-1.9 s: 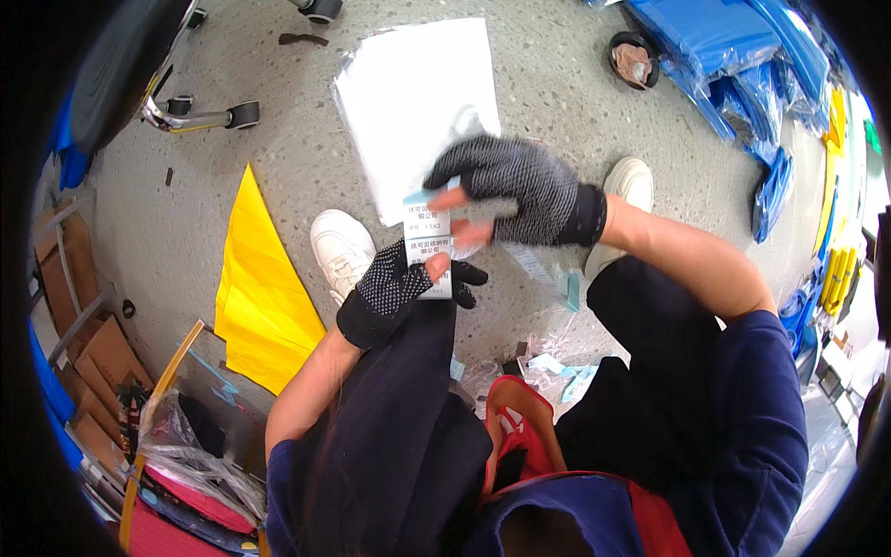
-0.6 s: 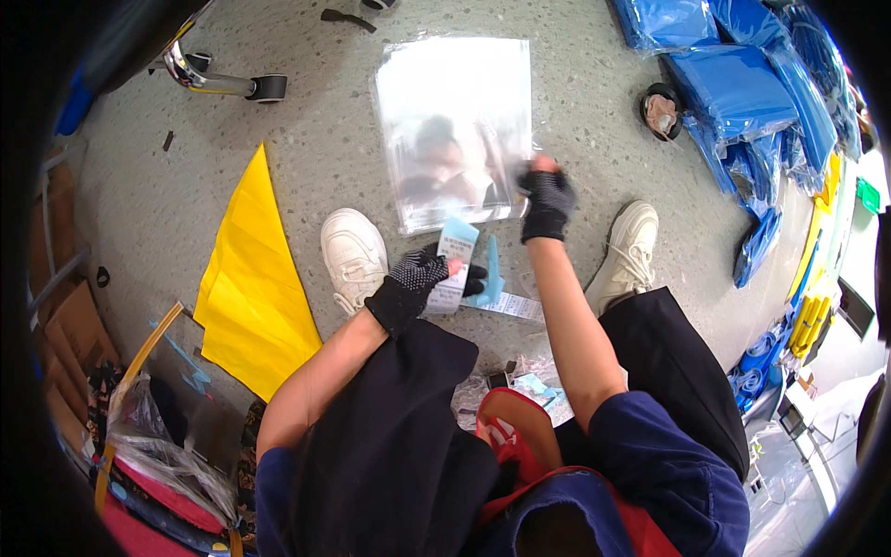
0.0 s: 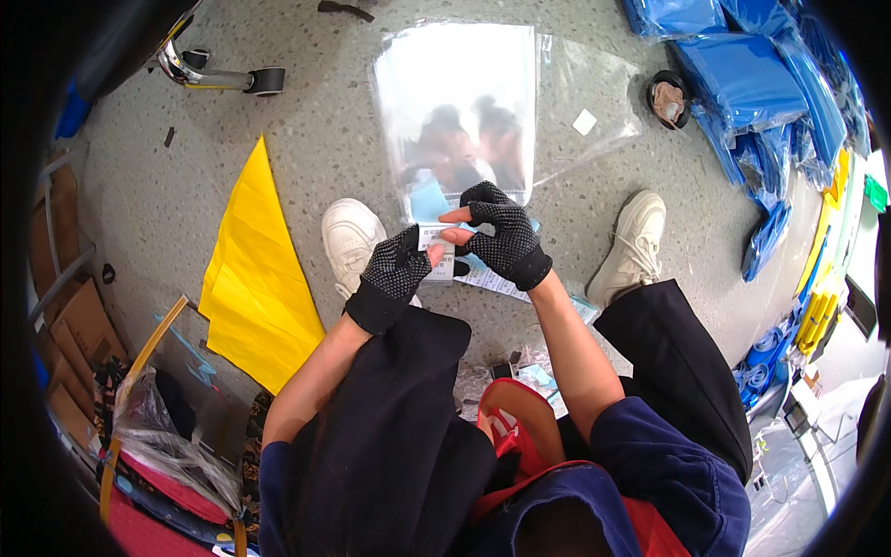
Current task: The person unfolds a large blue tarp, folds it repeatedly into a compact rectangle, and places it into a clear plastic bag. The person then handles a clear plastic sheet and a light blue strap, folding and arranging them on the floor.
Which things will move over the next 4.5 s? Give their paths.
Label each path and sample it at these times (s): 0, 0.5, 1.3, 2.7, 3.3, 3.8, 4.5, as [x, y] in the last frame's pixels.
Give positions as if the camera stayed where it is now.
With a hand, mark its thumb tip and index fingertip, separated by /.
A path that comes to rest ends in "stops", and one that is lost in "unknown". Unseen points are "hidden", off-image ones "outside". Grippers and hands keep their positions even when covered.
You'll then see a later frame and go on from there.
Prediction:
strip of white labels on light blue backing: [436, 240] [451, 274] [426, 242] [434, 260] [432, 240] [431, 249] [443, 316]
clear plastic bag: hidden hidden [452, 117] [502, 116] [582, 116] [582, 116] [592, 115]
left hand: [440, 250]/[444, 234] [446, 288]/[458, 282] [423, 240]/[440, 242] [431, 264]/[446, 262] [433, 261]/[436, 245] [433, 270]/[438, 248] [435, 327]/[439, 311]
right hand: [447, 233]/[446, 220] [459, 167]/[469, 148] [597, 208]/[609, 203] [551, 159]/[542, 166] [437, 250]/[437, 222] [443, 246]/[441, 227] [561, 166]/[580, 158]

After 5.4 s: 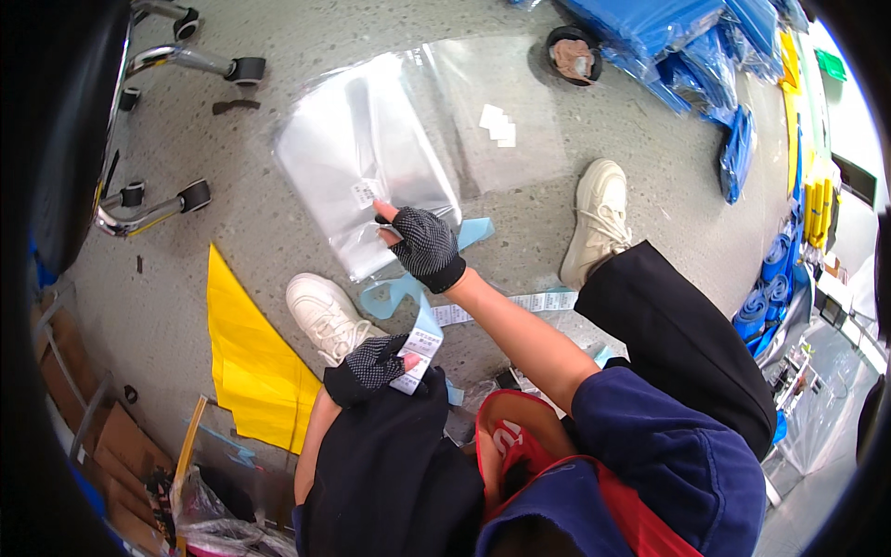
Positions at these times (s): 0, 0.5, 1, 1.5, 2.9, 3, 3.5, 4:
strip of white labels on light blue backing: [422, 345] [367, 289] [386, 306] stops
clear plastic bag: [366, 160] [366, 160] [366, 160] [363, 167] [367, 168] [361, 169] [487, 112] [487, 112]
left hand: [418, 358]/[418, 348] [370, 305]/[379, 296] [394, 328]/[396, 311] [387, 325]/[396, 306] [388, 325]/[390, 302] [382, 324]/[393, 304] [382, 319]/[391, 305] [382, 317]/[396, 306]
right hand: [382, 234]/[376, 208] [376, 296]/[369, 232] [382, 249]/[388, 226] [395, 216]/[395, 210] [393, 221]/[402, 210] [402, 204]/[409, 204] [368, 233]/[376, 221] [376, 220]/[382, 215]

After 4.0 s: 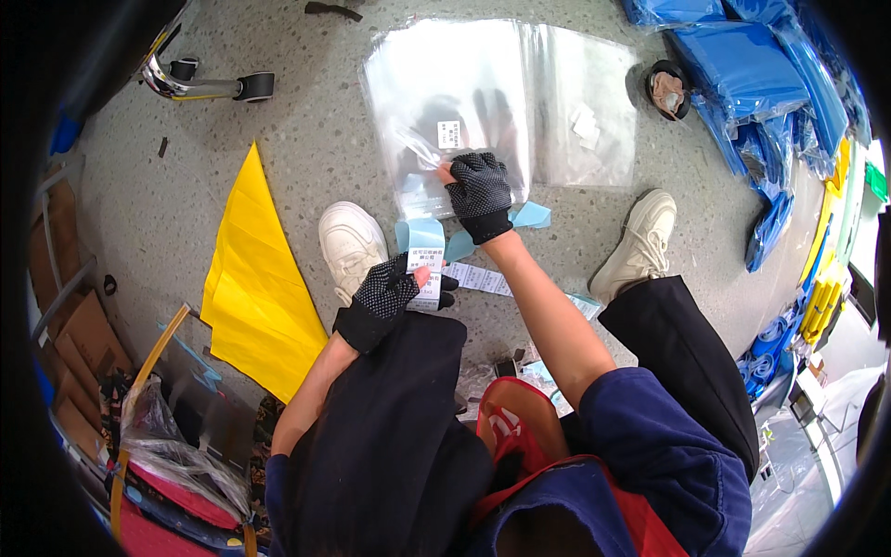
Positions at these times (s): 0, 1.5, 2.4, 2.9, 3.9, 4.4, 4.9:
strip of white labels on light blue backing: [425, 260] [446, 300] [421, 247] [434, 255] [405, 264] [406, 257] [413, 253]
clear plastic bag: [447, 114] [581, 104] hidden hidden hidden hidden hidden
clear plastic bag: hidden hidden [443, 117] [443, 117] [443, 117] [447, 118] [585, 108]
left hand: [425, 270]/[437, 263] [443, 306]/[444, 295] [420, 262]/[425, 250] [434, 279]/[439, 261] [410, 272]/[419, 260] [410, 267]/[417, 255] [419, 261]/[425, 254]
right hand: [440, 173]/[446, 170] [452, 168]/[466, 145] [466, 226]/[473, 207] [442, 231]/[439, 220] [449, 169]/[465, 142] [466, 168]/[467, 167] [534, 212]/[513, 213]

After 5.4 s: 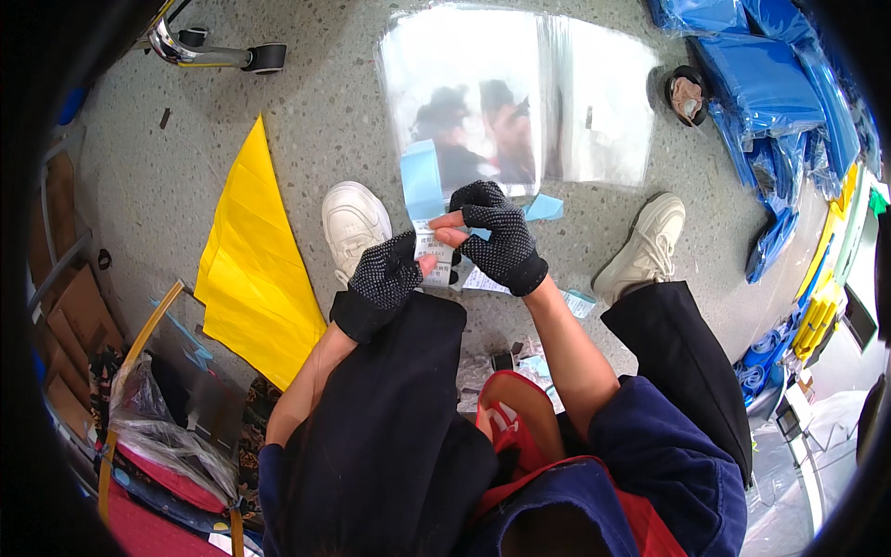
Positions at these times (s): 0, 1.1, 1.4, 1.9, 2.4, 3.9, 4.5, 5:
strip of white labels on light blue backing: [432, 240] [426, 252] [413, 235] [410, 236] [408, 241] [370, 214] [352, 236] [415, 205]
clear plastic bag: [462, 100] [462, 100] [462, 100] [462, 100] [462, 100] [462, 100] [465, 105] [583, 105]
left hand: [431, 258]/[431, 241] [423, 263]/[425, 253] [411, 245]/[417, 236] [411, 239]/[419, 236] [408, 245]/[416, 237] [337, 185]/[365, 172] [337, 231]/[365, 230] [404, 197]/[423, 199]
right hand: [438, 240]/[440, 223] [434, 233]/[429, 220] [462, 148]/[471, 138] [622, 167]/[634, 167] [552, 163]/[558, 155] [436, 274]/[419, 246] [450, 170]/[462, 166] [627, 157]/[610, 160]

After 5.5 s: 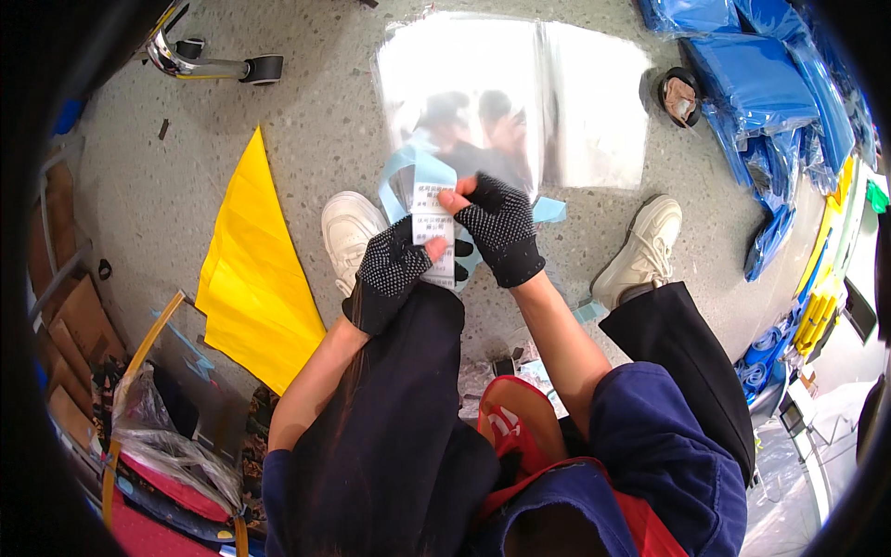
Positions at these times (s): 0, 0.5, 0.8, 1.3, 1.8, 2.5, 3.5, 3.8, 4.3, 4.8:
strip of white labels on light blue backing: [433, 220] [425, 249] [419, 246] [306, 247] [407, 223] [375, 260] [395, 234] [413, 230] [414, 257] [382, 247]
clear plastic bag: [459, 104] [459, 104] [459, 104] [460, 111] [588, 107] [599, 107] hidden hidden hidden hidden
left hand: [434, 239]/[440, 225] [430, 259]/[438, 245] [412, 250]/[426, 247] [301, 252]/[320, 249] [397, 228]/[414, 229] [377, 258]/[392, 253] [391, 231]/[411, 234] [412, 252]/[418, 236] [415, 268]/[423, 250] [384, 255]/[397, 246]
right hand: [443, 197]/[450, 197] [442, 241]/[437, 228] [480, 154]/[479, 151] [450, 183]/[459, 170] [525, 204]/[544, 183] [476, 132]/[484, 131] [594, 195]/[585, 191] [424, 230]/[430, 206] [426, 235]/[423, 232] [444, 183]/[459, 167]

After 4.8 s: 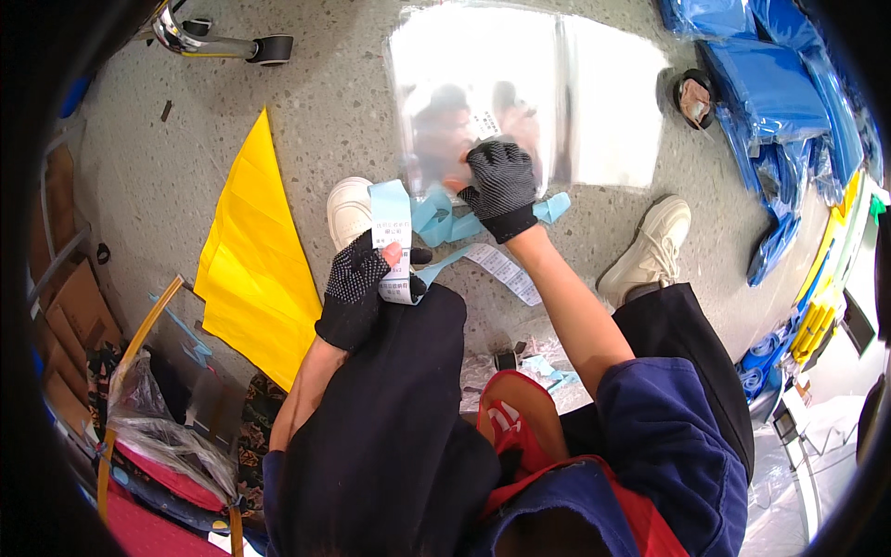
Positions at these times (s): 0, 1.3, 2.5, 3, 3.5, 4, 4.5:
strip of white labels on light blue backing: [391, 237] [421, 250] [416, 231] [380, 229] [383, 228] [403, 232] [417, 236]
clear plastic bag: [473, 100] [611, 104] hidden hidden hidden hidden hidden
clear plastic bag: hidden hidden [473, 99] [473, 99] [472, 102] [540, 103] [613, 106]
left hand: [394, 245]/[406, 236] [422, 260]/[431, 244] [426, 253]/[428, 237] [380, 229]/[402, 228] [378, 225]/[403, 227] [396, 227]/[420, 229] [427, 257]/[427, 234]
right hand: [456, 173]/[472, 158] [495, 138]/[499, 136] [433, 233]/[430, 217] [467, 152]/[477, 142] [456, 171]/[465, 161] [565, 153]/[552, 156] [438, 230]/[433, 220]

